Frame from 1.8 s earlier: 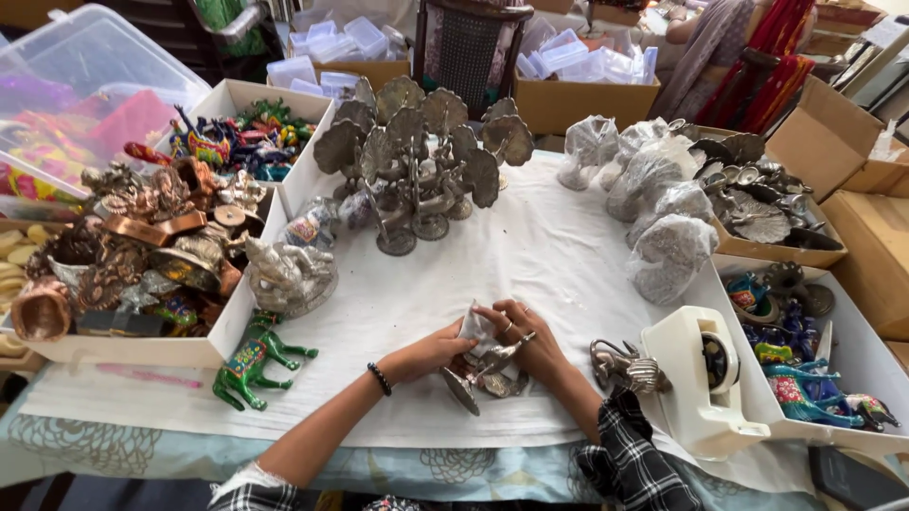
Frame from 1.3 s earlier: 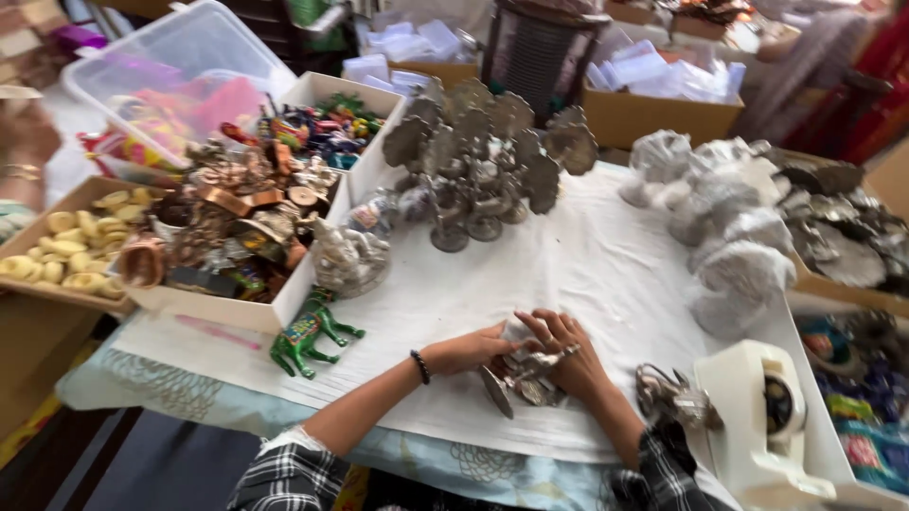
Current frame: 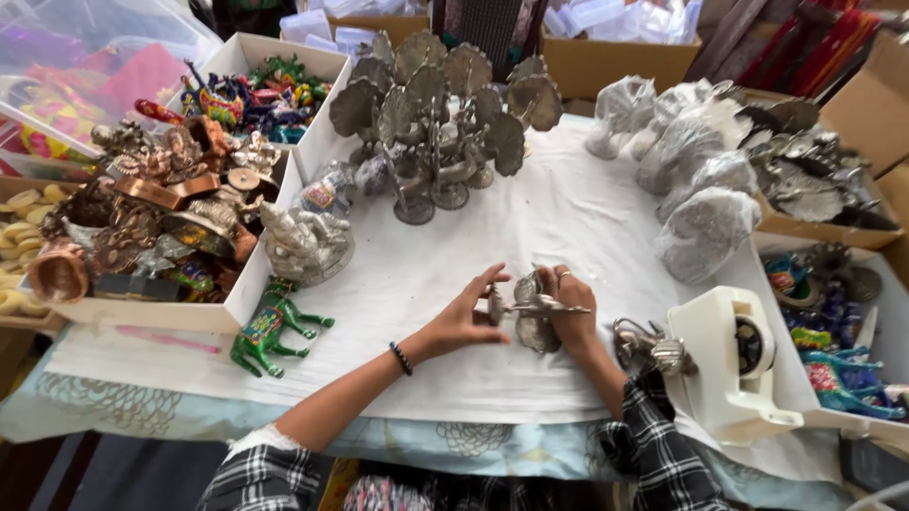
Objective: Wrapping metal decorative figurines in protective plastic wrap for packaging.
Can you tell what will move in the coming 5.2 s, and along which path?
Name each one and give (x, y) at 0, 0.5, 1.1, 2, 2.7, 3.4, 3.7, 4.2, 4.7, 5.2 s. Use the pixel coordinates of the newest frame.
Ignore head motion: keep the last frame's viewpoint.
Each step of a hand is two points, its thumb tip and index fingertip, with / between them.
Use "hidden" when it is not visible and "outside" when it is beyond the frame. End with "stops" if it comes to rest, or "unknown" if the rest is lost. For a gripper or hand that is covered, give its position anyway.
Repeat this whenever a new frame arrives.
silver metal peacock figurine: (531, 309) (519, 308) (516, 302) (522, 307) (518, 286) (511, 262) (511, 266) (536, 273) (526, 281) (533, 279)
small grey-white wiping cloth: (523, 304) (526, 316) (530, 329) (563, 277) (537, 273) (522, 287) (496, 309) (521, 323) (529, 321) (530, 322)
left hand: (507, 347)/(507, 268) (505, 331)/(495, 287) (502, 309)/(488, 285) (486, 331)/(491, 281) (504, 322)/(477, 275) (453, 265)/(513, 300) (451, 265)/(506, 280) (483, 285)/(518, 322) (514, 329)/(532, 309) (507, 332)/(523, 302)
right hand: (542, 269)/(549, 280) (517, 304)/(505, 274) (541, 343)/(519, 300) (553, 276)/(545, 257) (499, 312)/(518, 270) (470, 335)/(480, 285) (489, 349)/(470, 328) (500, 310)/(523, 290) (527, 303)/(531, 290) (530, 308)/(522, 292)

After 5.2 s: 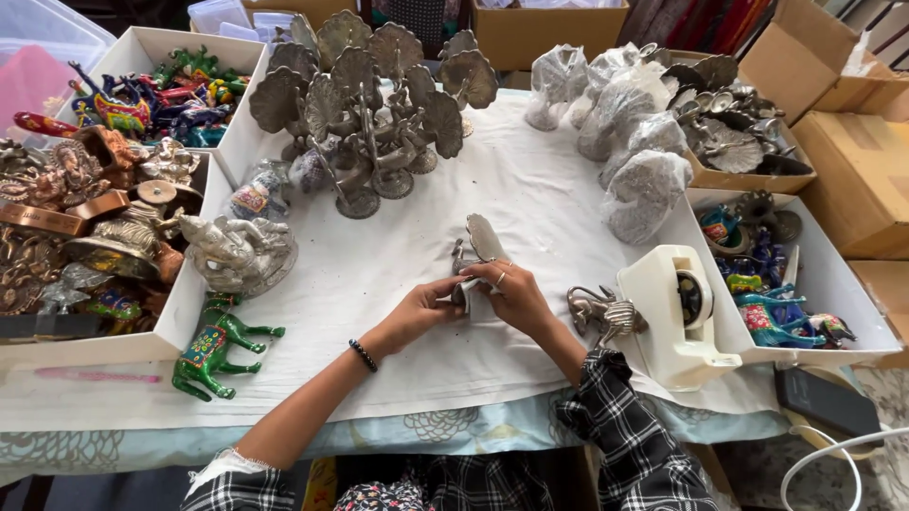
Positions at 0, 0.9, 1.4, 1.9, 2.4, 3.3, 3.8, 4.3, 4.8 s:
silver metal peacock figurine: (477, 255) (476, 254) (479, 253) (477, 256) (472, 262) (463, 267) (465, 267) (469, 272) (473, 274)
small grey-white wiping cloth: (479, 299) (476, 302) (476, 304) (473, 311) (547, 245) (562, 270) stops
left hand: (458, 312)/(471, 280) (460, 312)/(470, 283) (458, 310)/(471, 282) (454, 304)/(467, 283) (440, 286)/(452, 272) (456, 309)/(484, 297) (456, 308)/(477, 291) (457, 315)/(468, 292) (458, 313)/(467, 296)
right hand: (477, 285)/(466, 271) (472, 293)/(463, 278) (472, 295)/(463, 279) (468, 299)/(459, 281) (545, 233)/(551, 220) unknown

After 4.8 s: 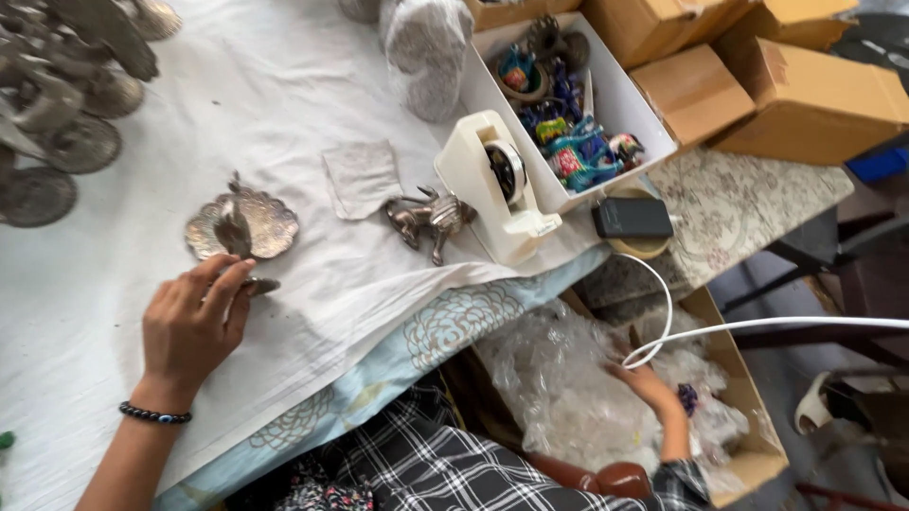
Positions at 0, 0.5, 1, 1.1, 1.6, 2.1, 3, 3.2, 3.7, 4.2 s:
silver metal peacock figurine: (240, 233) (264, 238) (264, 238) (264, 238) (264, 238) (264, 238) (264, 238) (264, 238) (264, 238) hidden
clear plastic wrap sheet: hidden hidden hidden hidden hidden hidden hidden hidden (552, 374) (368, 238)
left hand: (248, 288)/(245, 265) (426, 346)/(442, 333) (580, 381)/(564, 322) (577, 382)/(566, 325) (523, 365)/(529, 323) (533, 366)/(551, 339) (554, 401)/(583, 389) (553, 415)/(569, 407) (564, 418)/(586, 399) (263, 288)/(250, 241)
right hand: (608, 367)/(612, 340) (644, 332)/(649, 317) (572, 416)/(599, 342) (559, 436)/(580, 369) (623, 405)/(623, 389) (578, 430)/(575, 413) (683, 394)/(669, 368) (657, 398)/(659, 353) (587, 416)/(581, 391) (460, 262)/(458, 224)

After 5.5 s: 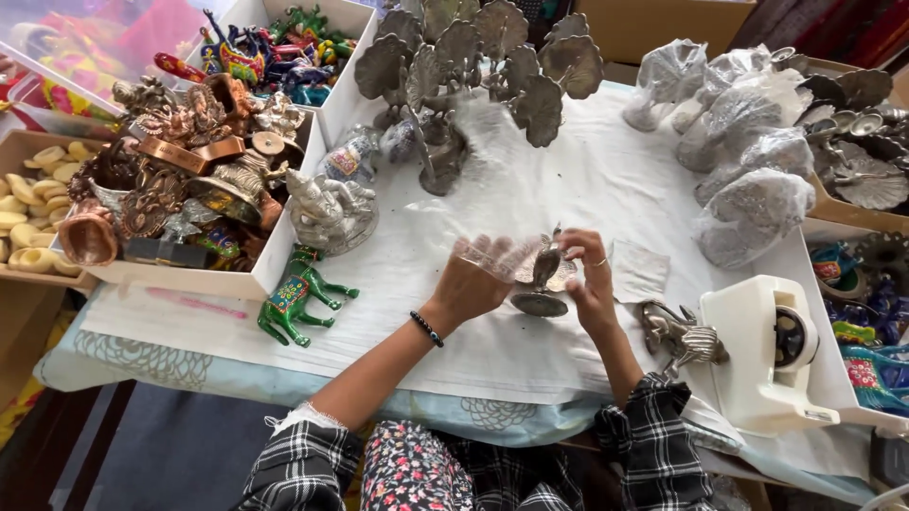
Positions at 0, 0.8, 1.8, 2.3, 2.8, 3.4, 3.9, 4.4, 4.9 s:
silver metal peacock figurine: (543, 277) (704, 208) (547, 232) (550, 222) (531, 227) (526, 243) (540, 236) stops
clear plastic wrap sheet: (476, 192) (501, 258) (498, 252) (503, 251) (491, 253) (488, 257) (492, 253) (520, 262) (487, 260)
left hand: (512, 284)/(536, 246) (540, 322)/(555, 294) (551, 340)/(551, 332) (552, 341)/(545, 338) (555, 339)/(551, 335) (555, 339)/(563, 321) (558, 338)/(566, 324) (522, 259)/(524, 240) (465, 201)/(465, 206)
right hand: (567, 276)/(568, 232) (708, 263)/(716, 249) (584, 254)/(568, 234) (577, 253)/(587, 228) (561, 259)/(562, 241) (535, 277)/(535, 262) (550, 267)/(554, 263) (550, 281)/(551, 271) (553, 283)/(561, 279)

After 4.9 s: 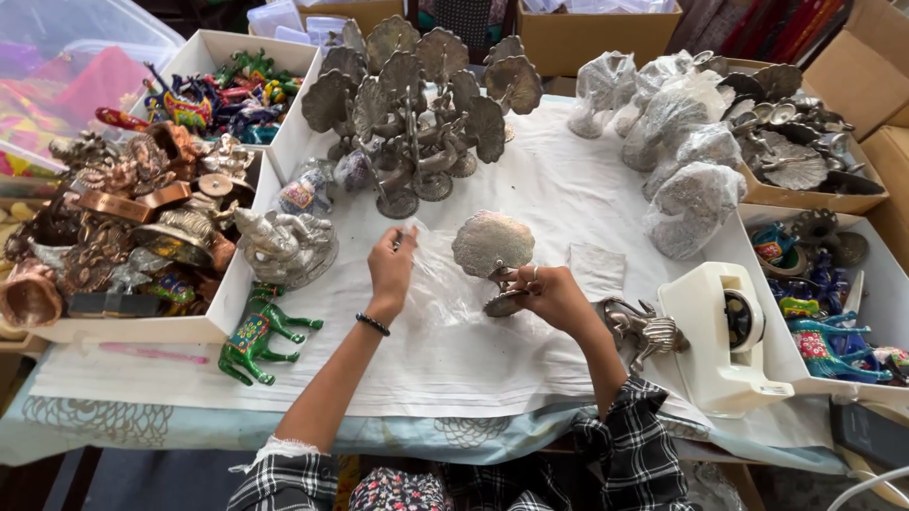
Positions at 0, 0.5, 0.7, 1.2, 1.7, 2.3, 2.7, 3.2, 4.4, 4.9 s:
silver metal peacock figurine: (494, 258) (489, 259) (484, 255) (469, 277) (477, 275) (494, 267) (507, 262) (509, 265) (521, 271) (511, 276)
clear plastic wrap sheet: (447, 284) (443, 289) (441, 286) (430, 287) (436, 291) (452, 272) (461, 252) (485, 258) (534, 293) (528, 294)
left hand: (417, 230)/(419, 235) (433, 244)/(400, 232) (424, 238)/(416, 246) (425, 237)/(421, 232) (425, 236)/(421, 235) (420, 235)/(419, 233) (435, 248)/(423, 246) (489, 254)/(487, 224) (521, 269)/(516, 233) (506, 277)/(522, 235)
right hand: (513, 297)/(519, 292) (512, 298)/(512, 289) (511, 293)/(504, 279) (433, 247)/(436, 235) (444, 225)/(446, 219) (473, 207)/(479, 205) (496, 198)/(499, 198) (499, 198)/(496, 192) (563, 228)/(554, 217) (554, 242)/(551, 249)

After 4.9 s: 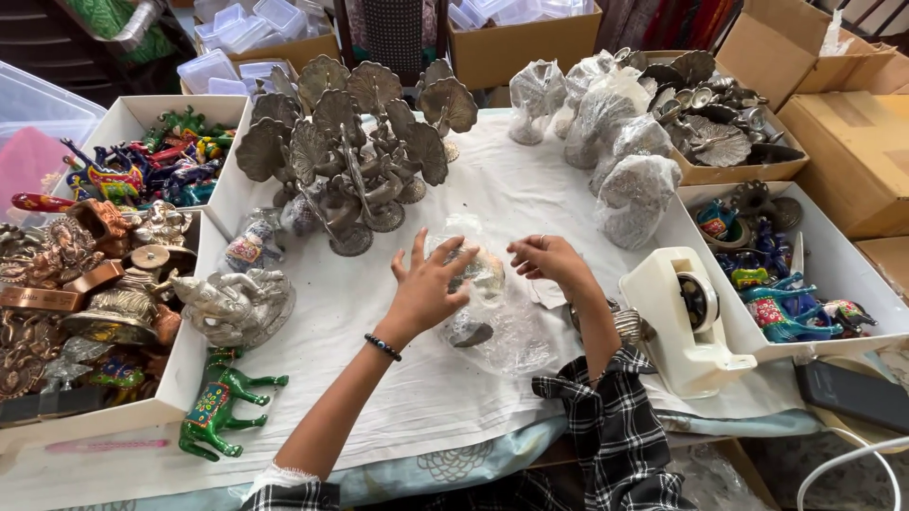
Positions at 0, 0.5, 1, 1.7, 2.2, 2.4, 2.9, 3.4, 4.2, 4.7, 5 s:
silver metal peacock figurine: (472, 290) (476, 282) (477, 285) (469, 280) (464, 273) (471, 278) (479, 284) (480, 284) (482, 286) (467, 279) (468, 282)
clear plastic wrap sheet: (490, 305) (493, 289) (481, 294) (477, 298) (461, 270) (470, 275) (473, 276) (474, 276) (478, 284) (461, 274) (464, 277)
piece of clear tape: hidden hidden hidden hidden hidden hidden hidden (759, 355) (562, 292) (469, 275) hidden
left hand: (467, 291)/(476, 248) (464, 284)/(482, 248) (484, 283)/(480, 246) (471, 293)/(459, 213) (457, 324)/(459, 255) (460, 326)/(461, 259) (468, 331)/(464, 271) (470, 331)/(466, 270) (478, 331)/(464, 274) (472, 333)/(464, 285) (475, 339)/(478, 272)
right hand: (509, 250)/(510, 256) (514, 249)/(517, 249) (490, 250)/(487, 247) (468, 285)/(461, 270) (501, 286)/(483, 279) (606, 306)/(596, 288) (759, 345)/(752, 324) (786, 345)/(791, 335) (620, 268)/(592, 261) (500, 238)/(480, 249) (496, 237)/(480, 250)

